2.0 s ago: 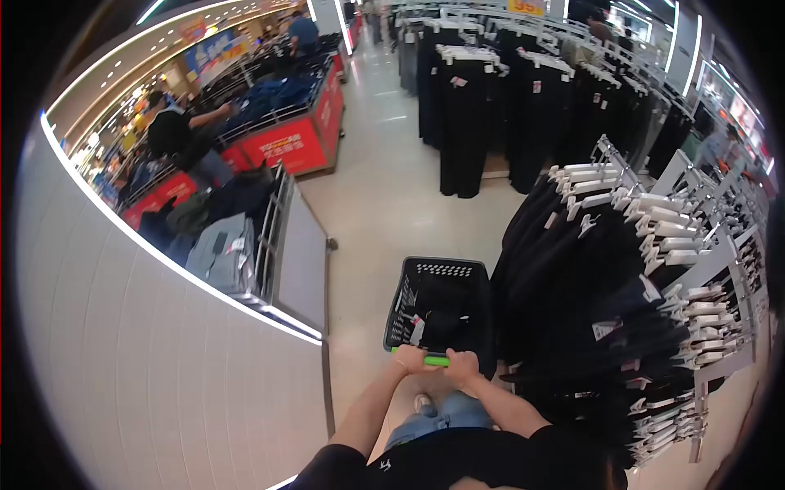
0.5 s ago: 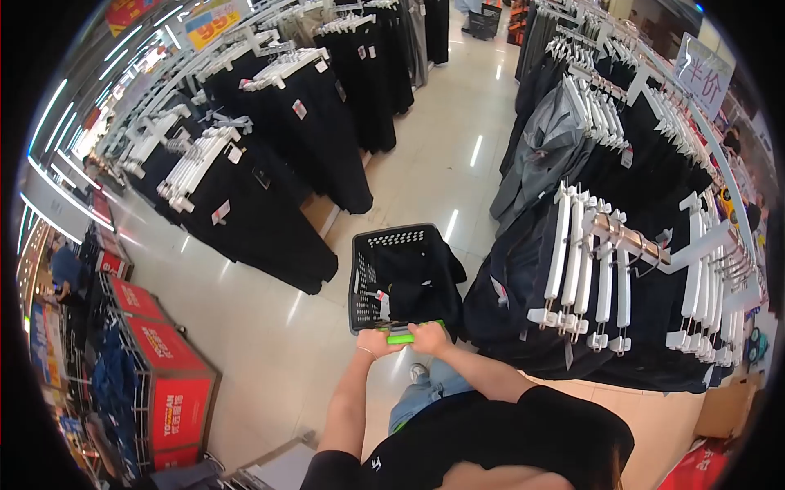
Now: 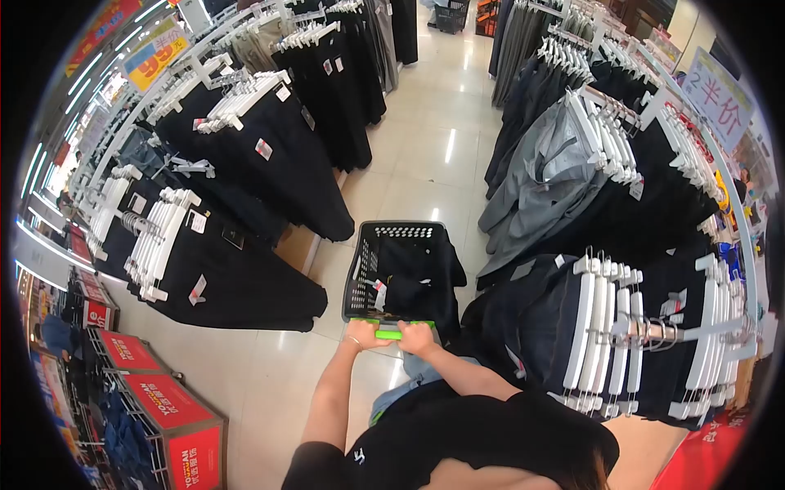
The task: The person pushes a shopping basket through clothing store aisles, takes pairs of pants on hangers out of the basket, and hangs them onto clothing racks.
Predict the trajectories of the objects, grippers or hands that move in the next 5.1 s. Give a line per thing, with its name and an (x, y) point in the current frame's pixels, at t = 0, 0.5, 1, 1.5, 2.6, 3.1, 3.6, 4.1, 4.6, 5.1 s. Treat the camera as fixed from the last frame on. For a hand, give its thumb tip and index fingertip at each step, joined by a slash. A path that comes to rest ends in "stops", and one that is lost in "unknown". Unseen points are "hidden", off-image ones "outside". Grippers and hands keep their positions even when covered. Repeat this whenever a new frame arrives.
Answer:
dark shopping basket with green handle: (400, 277) (402, 212) (413, 148) (432, 106) (442, 59) (445, 50) (468, 54) (482, 57) (477, 64) (477, 62)
dark pants with yellow tag cord on white hanger: (405, 292) (405, 218) (414, 152) (435, 108) (445, 56) (448, 46) (468, 46) (482, 48) (480, 77) (477, 84)
navy pants on white hanger: hidden hidden hidden hidden (456, 65) (456, 54) (478, 53) (491, 54) (486, 68) (486, 68)
left hand: (393, 342)/(375, 332) (391, 265)/(376, 257) (405, 181)/(392, 179) (423, 125)/(411, 125) (446, 64)/(436, 67) (451, 52)/(441, 54) (476, 51)/(467, 54) (490, 52)/(481, 53) stops
right hand: (399, 338)/(404, 330) (399, 262)/(406, 256) (413, 185)/(418, 178) (428, 128)/(432, 124) (450, 67)/(451, 66) (454, 55)/(456, 56) (479, 55)/(480, 57) (491, 52)/(490, 55) (482, 77)/(485, 79) (483, 82)/(485, 87)

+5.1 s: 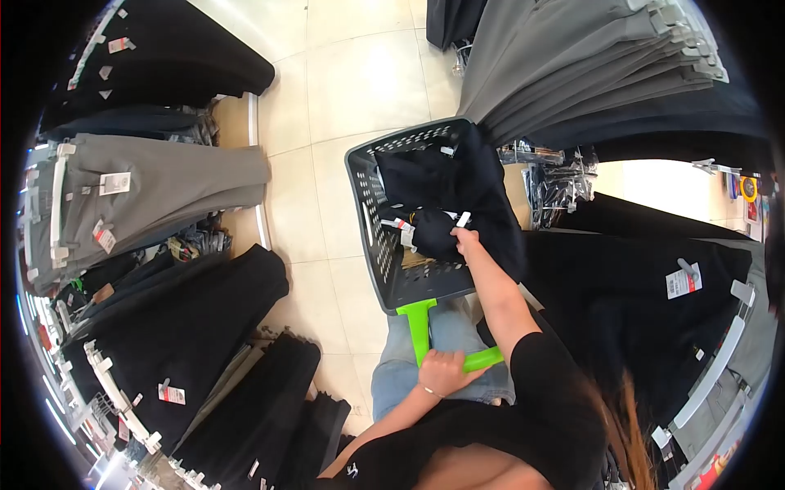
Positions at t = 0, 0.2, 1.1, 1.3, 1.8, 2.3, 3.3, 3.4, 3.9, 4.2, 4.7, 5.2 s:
dark pants with yellow tag cord on white hanger: (435, 235) (429, 240) (514, 441) (508, 473) outside outside (593, 466) (602, 454) (629, 373) (633, 350) (631, 314) (631, 314)
navy pants on white hanger: (456, 181) (456, 181) (456, 181) (456, 181) (456, 181) (456, 181) (456, 181) (456, 181) (456, 181) (456, 181) (456, 181) (448, 199)
left hand: (486, 369)/(455, 372) (486, 369)/(457, 369) outside/(456, 475) (366, 485)/outside outside outside (619, 447)/(633, 423) (638, 428)/(654, 402) (681, 278)/(678, 264) (512, 205)/(509, 203) (420, 286)/(417, 287) (396, 325)/(400, 327)
right hand: (448, 231)/(455, 230) (442, 246)/(442, 240) (597, 488)/(620, 477) outside outside outside outside outside (646, 442)/(651, 436) (640, 429)/(642, 424) (539, 287)/(537, 281) (478, 213)/(482, 193)

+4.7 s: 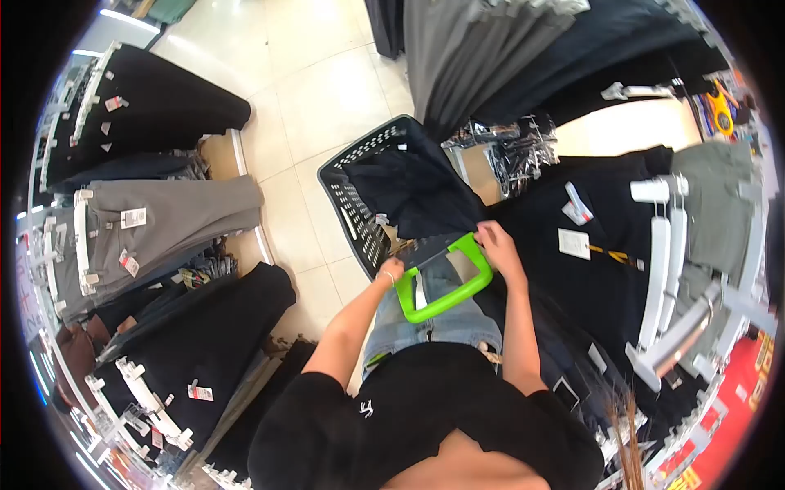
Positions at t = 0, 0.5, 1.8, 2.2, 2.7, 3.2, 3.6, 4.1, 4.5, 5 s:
navy pants on white hanger: (417, 196) (414, 191) (497, 323) (502, 320) (497, 338) (532, 357) (553, 341) (563, 325) (569, 304) (574, 272)
left hand: (401, 262)/(399, 265) (383, 296)/(387, 298) (465, 268)/(456, 268) (427, 258)/(411, 240) (448, 336)/(436, 315) (547, 380)/(564, 373) (598, 321)/(618, 299) (616, 292)/(638, 276) (639, 265)/(661, 250) (434, 260)/(419, 255)
right hand: (481, 232)/(481, 228) (437, 191)/(438, 174) outside (589, 467)/(587, 460) (571, 397)/(577, 386) (582, 421)/(597, 406) (615, 408)/(624, 391) (621, 387)/(629, 378) (624, 366)/(632, 361) (513, 270)/(516, 259)

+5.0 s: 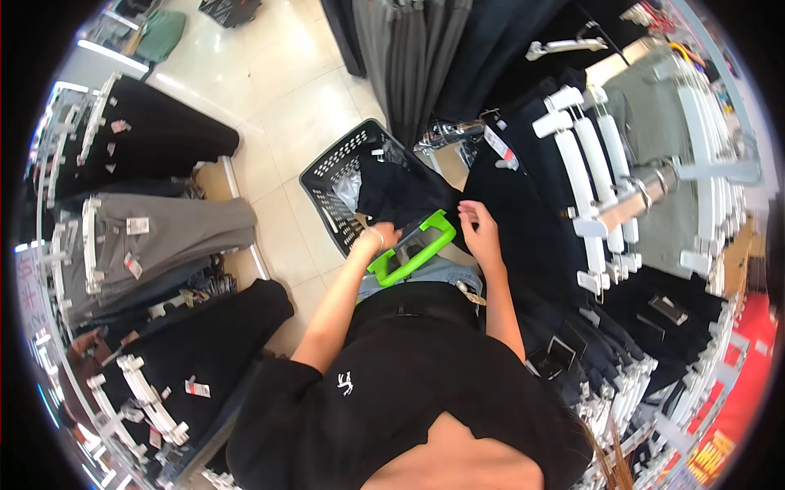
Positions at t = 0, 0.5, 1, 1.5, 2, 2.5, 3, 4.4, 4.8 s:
dark shopping basket with green handle: (370, 196) (341, 174) (335, 175) (300, 243) (300, 243) (300, 243) (300, 243) (300, 243) (332, 193)
navy pants on white hanger: (402, 190) (388, 189) (391, 193) (400, 238) (410, 209) (434, 252) (459, 300) (520, 200) (520, 200)
navy pants on white hanger: hidden hidden hidden hidden hidden hidden hidden (426, 203) (407, 210)
left hand: (402, 231)/(390, 231) (402, 267)/(396, 279) (393, 268)/(388, 280) (384, 197)/(413, 200) (407, 281)/(414, 247) (408, 333)/(438, 329) (333, 255)/(356, 224) (409, 206)/(408, 211) (388, 251)/(392, 254)
right hand: (465, 215)/(466, 205) (431, 211)/(431, 199) (432, 202)/(432, 204) (420, 362)/(417, 355) (533, 206)/(497, 180) (540, 196)/(494, 169) (542, 374)/(495, 349) (466, 221)/(454, 210) (426, 200)/(436, 187)

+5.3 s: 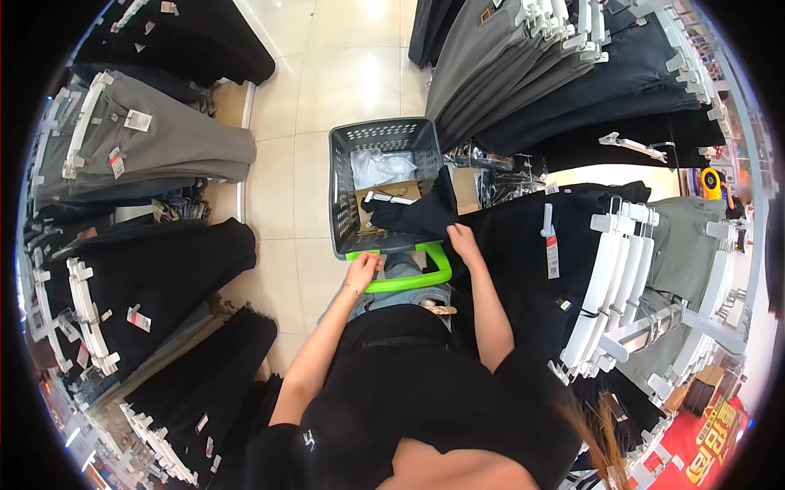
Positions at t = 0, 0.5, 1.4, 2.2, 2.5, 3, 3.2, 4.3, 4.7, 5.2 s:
dark shopping basket with green handle: (389, 190) (386, 203) (384, 195) (368, 179) stops
navy pants on white hanger: (417, 213) (459, 248) (430, 224) (431, 258) (442, 259) (429, 228) (439, 289) (522, 319) (520, 311) (521, 291)
left hand: (374, 253)/(379, 258) (429, 284)/(406, 280) (439, 307)/(418, 309) (391, 226)/(399, 217) (376, 167)/(414, 149) (358, 182)/(426, 190) (333, 222)/(396, 227) (542, 250)/(549, 236) (545, 231)/(552, 218) (559, 220)/(564, 208)
right hand: (449, 228)/(450, 233) (509, 259)/(503, 268) (433, 247)/(437, 243) (532, 311)/(516, 316) (504, 414)/(495, 412) (547, 331)/(518, 287) (582, 329)/(571, 267) (548, 401)/(567, 396) (546, 385)/(574, 381) (567, 354)/(587, 349)

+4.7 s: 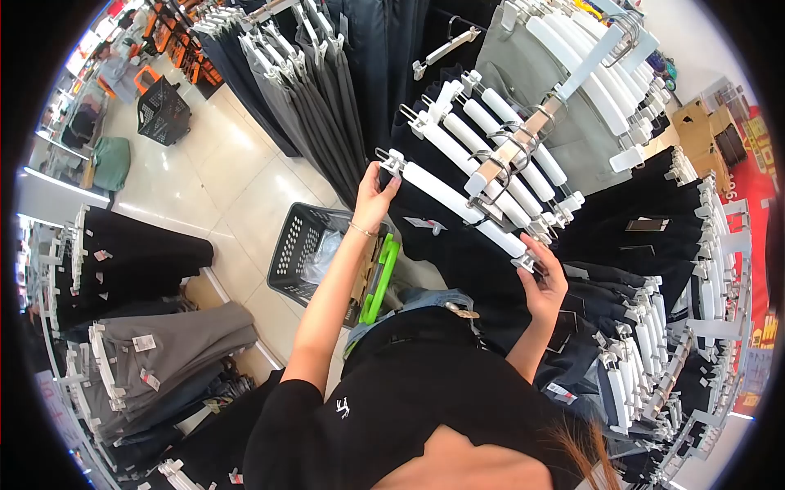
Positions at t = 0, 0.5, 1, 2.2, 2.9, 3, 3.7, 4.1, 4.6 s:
dark shopping basket with green handle: (325, 261) (325, 261) (325, 261) (325, 261) (325, 261) (325, 261) (328, 260) (302, 273) (286, 304)
navy pants on white hanger: (451, 243) (435, 229) (423, 233) (420, 235) (443, 228) (442, 225) (422, 227) stops
left hand: (400, 179)/(396, 167) (401, 162)/(396, 152) (387, 165)/(384, 154) (388, 163)/(384, 153) (421, 138)/(414, 134) (424, 134)/(416, 133) (386, 294)/(377, 298) (351, 297)/(345, 303) (325, 297)/(324, 304)
right hand: (519, 270)/(533, 244) (490, 232)/(494, 211) (483, 243)/(487, 232) (439, 304)/(448, 288) (496, 249)/(523, 223) (493, 249)/(520, 222) (388, 276)/(374, 265) (350, 281)/(336, 271) (316, 283)/(300, 279)

